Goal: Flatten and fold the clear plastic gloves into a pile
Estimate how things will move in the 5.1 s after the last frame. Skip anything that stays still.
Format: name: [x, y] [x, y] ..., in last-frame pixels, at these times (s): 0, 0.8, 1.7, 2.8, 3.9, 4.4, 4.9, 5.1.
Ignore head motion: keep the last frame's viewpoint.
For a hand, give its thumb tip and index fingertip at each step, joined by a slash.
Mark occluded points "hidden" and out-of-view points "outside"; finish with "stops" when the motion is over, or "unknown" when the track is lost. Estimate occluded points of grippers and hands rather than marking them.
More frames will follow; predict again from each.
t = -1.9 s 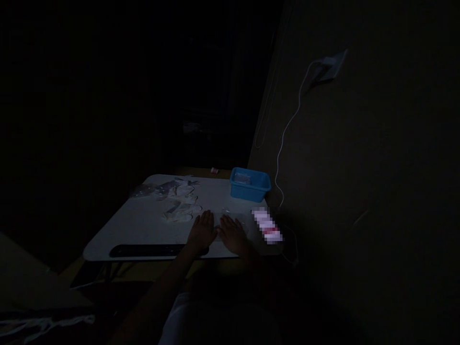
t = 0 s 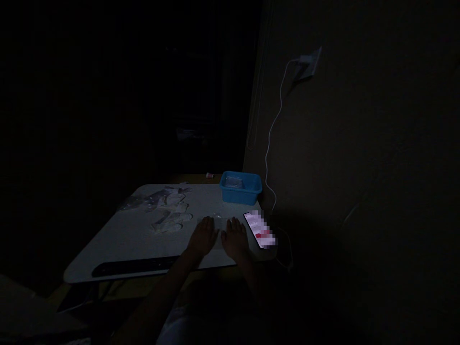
clear plastic glove: [219, 229] [215, 232] [211, 233] [214, 232] [217, 232] [217, 231] [209, 230] [206, 230]
left hand: [216, 231]/[212, 220] [204, 231]/[201, 221] [204, 231]/[201, 221] unknown
right hand: [223, 232]/[228, 221] [228, 228]/[231, 219] [214, 234]/[217, 222] [227, 231]/[231, 220] [227, 231]/[232, 220] [228, 230]/[231, 219] [211, 229]/[211, 217] [205, 230]/[207, 221]

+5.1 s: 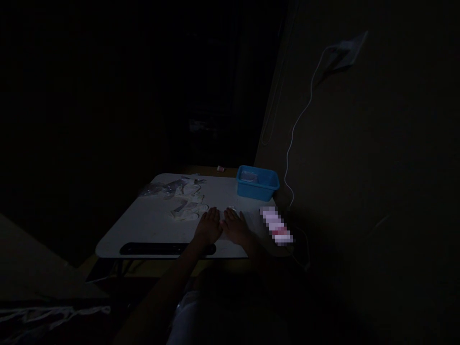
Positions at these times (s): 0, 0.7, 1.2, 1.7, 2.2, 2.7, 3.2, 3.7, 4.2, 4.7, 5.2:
clear plastic glove: [222, 221] [229, 222] [229, 222] [236, 222] [234, 222] [230, 222] [232, 223] [228, 221] [231, 224] [238, 224] [231, 225]
left hand: [221, 222]/[219, 211] [223, 222]/[218, 211] [219, 218]/[220, 213] [233, 220]/[236, 212] [233, 222]/[230, 212] [222, 220]/[218, 210] [222, 221]/[219, 210] [219, 223]/[218, 210] [222, 220]/[219, 210] [230, 228]/[236, 220] [239, 257]/[240, 236]
right hand: [221, 221]/[222, 212] [236, 218]/[239, 209] unknown

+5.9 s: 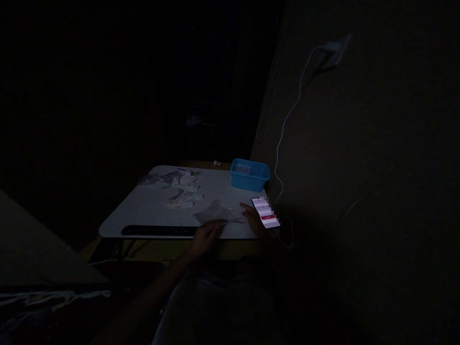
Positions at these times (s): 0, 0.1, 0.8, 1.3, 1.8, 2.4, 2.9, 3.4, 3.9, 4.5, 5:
left hand: [218, 226]/[224, 224] [213, 220]/[216, 222] [208, 216]/[208, 215] [199, 219]/[203, 219] [204, 221]/[203, 224] [199, 211]/[199, 207] [196, 214]/[197, 205] [194, 218]/[201, 210] [195, 217]/[202, 210] [196, 217]/[199, 215] [196, 217]/[202, 217]
right hand: [244, 210]/[240, 203] [243, 215]/[239, 204] [229, 216]/[228, 219] [221, 228]/[218, 215] [226, 223]/[220, 222] [227, 217]/[222, 210] [229, 217]/[228, 209] [228, 218]/[225, 211] [230, 221]/[226, 212] [208, 235]/[212, 226] [212, 220]/[212, 222]

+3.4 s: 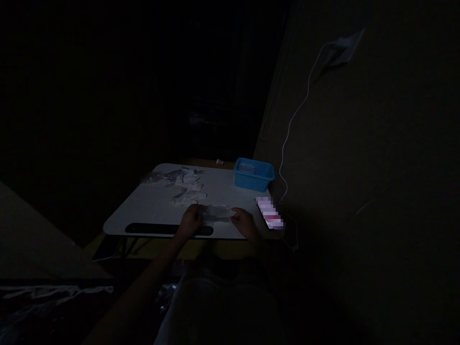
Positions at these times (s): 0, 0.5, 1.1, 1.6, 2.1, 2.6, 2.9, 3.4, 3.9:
right hand: [232, 217]/[229, 210] [233, 221]/[230, 211] [211, 235]/[216, 225] [216, 219]/[216, 221] [211, 224]/[211, 227] [212, 222]/[214, 217] [228, 214]/[227, 205] [235, 213]/[231, 207] [229, 218]/[225, 212]

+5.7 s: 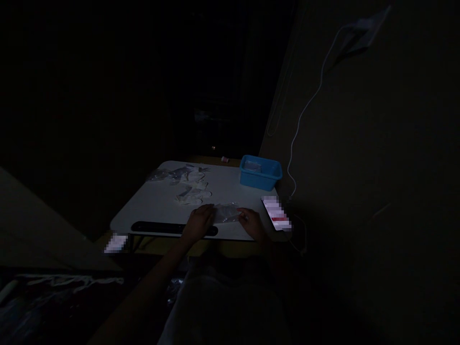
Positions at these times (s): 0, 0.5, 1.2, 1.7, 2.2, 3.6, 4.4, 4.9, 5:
right hand: [239, 216]/[235, 210] [240, 217]/[235, 210] [233, 217]/[228, 207] [217, 220]/[219, 208] [234, 212]/[241, 202] [221, 213]/[224, 200] [228, 209]/[234, 201] [212, 217]/[214, 205] [213, 217]/[215, 206]

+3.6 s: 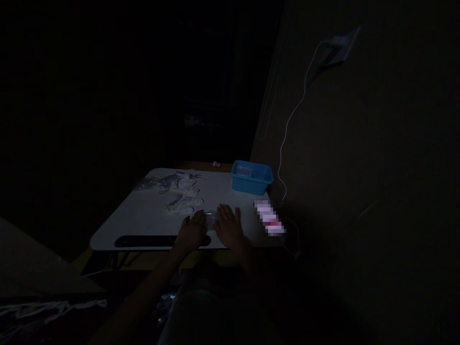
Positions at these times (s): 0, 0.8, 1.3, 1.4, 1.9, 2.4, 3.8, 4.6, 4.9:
clear plastic glove: [211, 219] [213, 219] [212, 217] [212, 218] [215, 219] [212, 218] [220, 217] stops
left hand: [205, 225]/[206, 215] [205, 225]/[207, 215] [202, 228]/[207, 215] [202, 228]/[207, 215] [205, 225]/[206, 215] [203, 227]/[206, 215] [216, 223]/[216, 212] [223, 230]/[217, 215] [223, 230]/[219, 216]
right hand: [213, 221]/[216, 208] [220, 217]/[227, 208] [204, 226]/[206, 214] [205, 226]/[207, 214] [224, 218]/[228, 209] [205, 226]/[207, 214] [220, 220]/[222, 210] stops

